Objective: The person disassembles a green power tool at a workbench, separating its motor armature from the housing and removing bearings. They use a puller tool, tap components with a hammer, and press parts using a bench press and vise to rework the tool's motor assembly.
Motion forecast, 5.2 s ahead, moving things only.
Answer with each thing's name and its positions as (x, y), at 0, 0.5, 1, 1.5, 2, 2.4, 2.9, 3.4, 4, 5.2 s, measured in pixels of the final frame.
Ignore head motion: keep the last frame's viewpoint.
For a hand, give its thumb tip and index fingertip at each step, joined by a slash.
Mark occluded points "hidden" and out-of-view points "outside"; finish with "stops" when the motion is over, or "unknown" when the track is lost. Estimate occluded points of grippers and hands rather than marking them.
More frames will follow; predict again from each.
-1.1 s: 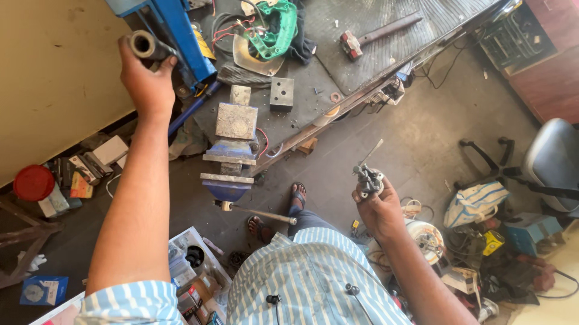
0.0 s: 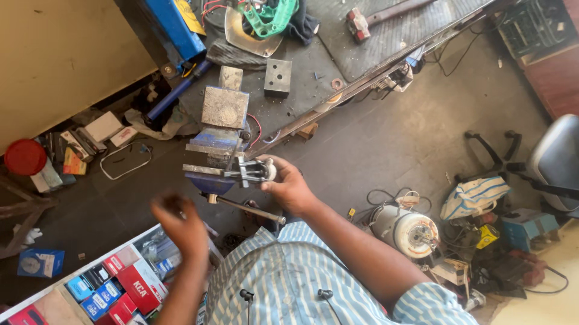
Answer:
bearing puller with attached motor part: (249, 170) (238, 171) (247, 171) (239, 173) (259, 171) (335, 159) (263, 170) (235, 169) stops
steel bench vise handle: (248, 209) (172, 201) (259, 208) (241, 215) (243, 208) (227, 202) (244, 208) (217, 217) (216, 205) (216, 205)
left hand: (181, 182)/(163, 175) (200, 206)/(181, 185) (278, 203)/(277, 185) (255, 236)/(254, 223) (256, 229)/(257, 195) (242, 224)/(239, 197) (234, 231)/(234, 203) (225, 210)/(221, 187) (254, 245)/(244, 247) (253, 242)/(234, 234)
right hand: (259, 186)/(256, 157) (244, 185)/(245, 155) (257, 186)/(251, 156) (250, 189)/(244, 159) (270, 187)/(264, 158) (336, 177)/(340, 145) (269, 188)/(270, 158) (245, 183)/(248, 160) (246, 178)/(253, 160) (248, 177)/(249, 157)

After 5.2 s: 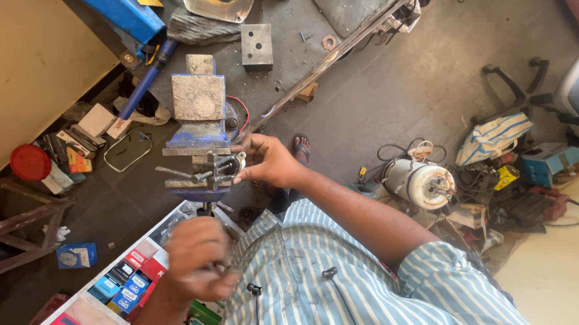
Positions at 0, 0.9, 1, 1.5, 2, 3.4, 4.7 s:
bearing puller with attached motor part: (217, 169) (219, 168) (219, 167) (219, 167) (216, 170) (221, 170) (193, 201)
left hand: (247, 262)/(225, 255) (294, 192)/(288, 187) (288, 180)/(287, 186) (247, 149)/(254, 153) (243, 141)/(246, 153) (175, 144)/(185, 156) (220, 194)/(194, 197)
right hand: (238, 175)/(235, 153) (237, 173)/(233, 150) (236, 174)/(231, 151) (237, 175)/(234, 152) (240, 175)/(236, 154) (242, 176)/(238, 154) (195, 198)/(164, 204)

